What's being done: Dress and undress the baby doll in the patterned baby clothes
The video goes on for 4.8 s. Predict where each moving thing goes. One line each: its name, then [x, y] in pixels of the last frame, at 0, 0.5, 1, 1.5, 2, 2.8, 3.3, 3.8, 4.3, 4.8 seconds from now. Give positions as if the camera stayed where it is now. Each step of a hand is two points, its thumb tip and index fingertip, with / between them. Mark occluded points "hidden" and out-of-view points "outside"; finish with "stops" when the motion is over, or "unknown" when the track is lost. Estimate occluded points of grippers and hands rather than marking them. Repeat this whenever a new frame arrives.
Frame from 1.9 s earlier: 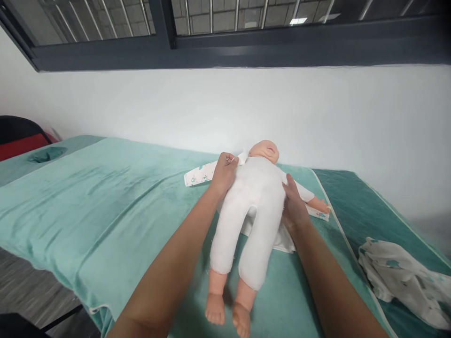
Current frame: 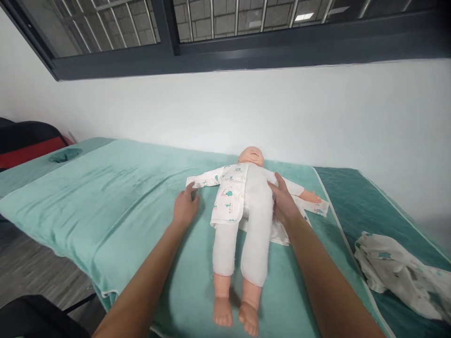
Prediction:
baby doll: [249, 199] [249, 200] [249, 199] [249, 198] [249, 198] [248, 207] [238, 174] [240, 174] [241, 206] [241, 206]
patterned baby shirt: [231, 192] [231, 191] [231, 192] [233, 190] [233, 190] [282, 208] [286, 204] [292, 197] [250, 186] [233, 188]
left hand: [198, 196]/[197, 184] [196, 190]/[189, 179] [193, 192]/[190, 181] [210, 208]/[211, 207] [249, 174]/[250, 178] [277, 178]/[283, 177] [265, 180]/[269, 179] [278, 183]/[279, 173] [244, 161]/[249, 160] [213, 202]/[216, 197]
right hand: [266, 181]/[276, 173] [266, 181]/[276, 173] [266, 180]/[276, 173] [271, 181]/[275, 175] [313, 182]/[317, 182] [288, 190]/[296, 192] unknown

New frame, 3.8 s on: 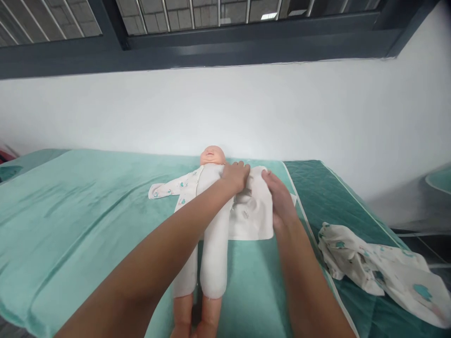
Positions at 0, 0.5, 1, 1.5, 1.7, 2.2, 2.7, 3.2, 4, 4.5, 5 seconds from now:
baby doll: [210, 180] [211, 217] stops
patterned baby shirt: [250, 207] [214, 196] [194, 201] [197, 205] [200, 207] [203, 209] [204, 201] [204, 201] [213, 199] [214, 201] [216, 198]
left hand: [248, 185]/[249, 176] [211, 168]/[216, 166] [179, 217]/[183, 211] [177, 239]/[182, 231] [175, 237]/[181, 232] [192, 227]/[195, 222] [189, 224]/[195, 219] [183, 236]/[188, 245] [174, 211]/[180, 215] stops
right hand: [258, 172]/[253, 176] [232, 191]/[225, 187] [215, 203]/[212, 193] [237, 238]/[233, 225] [245, 239]/[239, 231] [238, 239]/[233, 222] [220, 239]/[207, 225] [217, 240]/[214, 220] [219, 168]/[218, 170] [206, 171]/[212, 172] [213, 168]/[217, 168]

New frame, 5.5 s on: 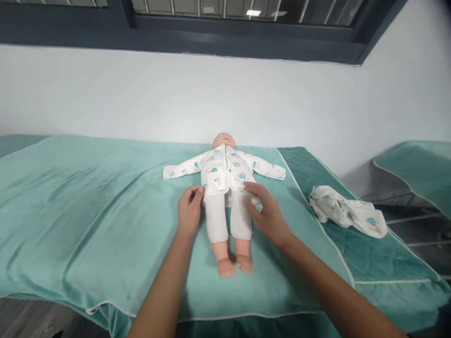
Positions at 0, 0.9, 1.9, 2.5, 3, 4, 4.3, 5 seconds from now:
patterned baby pants: [347, 211] [347, 211] [347, 211] [347, 211] [347, 211] [347, 211] [347, 211] [345, 221]
left hand: [201, 190]/[205, 191] [197, 208]/[198, 203] [206, 177]/[211, 177] [214, 166]/[217, 164] [179, 162]/[189, 158] [169, 165]/[173, 158] unknown
right hand: [247, 201]/[244, 188] [260, 200]/[260, 195] [268, 182]/[265, 187] [248, 171]/[244, 166] [275, 165]/[267, 163] [285, 162]/[284, 156] [280, 176]/[284, 164] [343, 217]/[338, 204]

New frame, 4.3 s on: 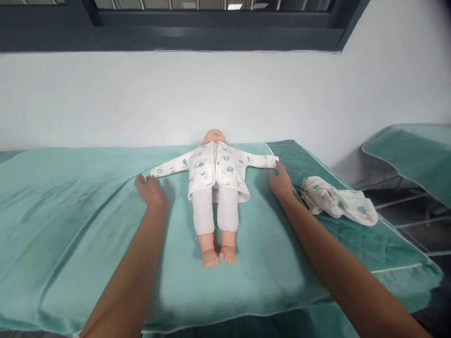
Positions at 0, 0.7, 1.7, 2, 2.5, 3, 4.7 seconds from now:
patterned baby pants: [338, 202] [337, 215] [70, 324] hidden hidden [198, 297] [199, 276]
right hand: [270, 173]/[273, 160] [334, 212]/[328, 198] unknown

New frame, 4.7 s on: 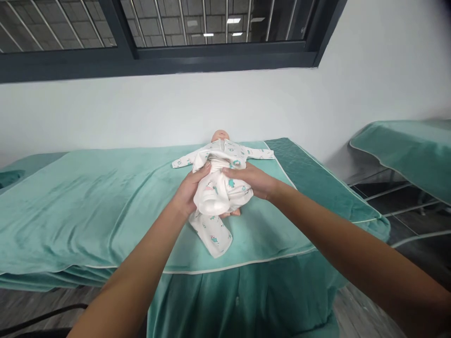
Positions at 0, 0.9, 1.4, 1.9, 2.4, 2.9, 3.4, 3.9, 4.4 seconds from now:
patterned baby pants: [218, 202] [231, 229] [232, 227] [231, 211] [226, 195] [224, 189] [221, 184] [222, 191] [227, 189]
left hand: [215, 166]/[227, 166] [232, 212]/[235, 214] [244, 209]/[245, 206] [243, 191]/[241, 184] [233, 174]/[231, 170] [226, 171]/[226, 169] [214, 169]/[219, 171] [217, 169]/[215, 170] [227, 179]/[224, 170]
right hand: [224, 173]/[218, 174] [240, 213]/[237, 212] [247, 204]/[240, 205] [250, 186]/[247, 184] [246, 173]/[248, 178] [239, 174]/[242, 171] [220, 167]/[224, 170] [221, 181]/[218, 177] [221, 164]/[218, 166]

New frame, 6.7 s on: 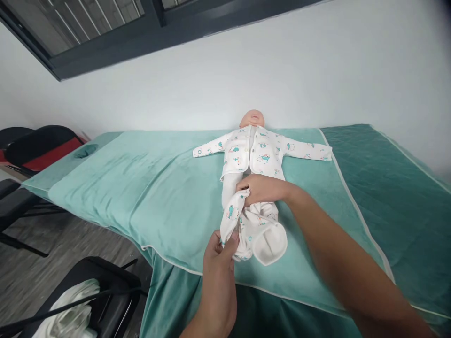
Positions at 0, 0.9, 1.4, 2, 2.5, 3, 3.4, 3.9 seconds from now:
patterned baby pants: [251, 225] [238, 213] [230, 207] [230, 207] [235, 201] [238, 200] stops
left hand: [239, 229]/[239, 229] [221, 204]/[219, 207] unknown
right hand: [243, 208]/[244, 204] [233, 200]/[233, 199] [237, 208]/[235, 201] [240, 216]/[237, 205] [239, 192]/[239, 192] [240, 183]/[240, 184] [239, 183]/[241, 185] [238, 178]/[240, 182]

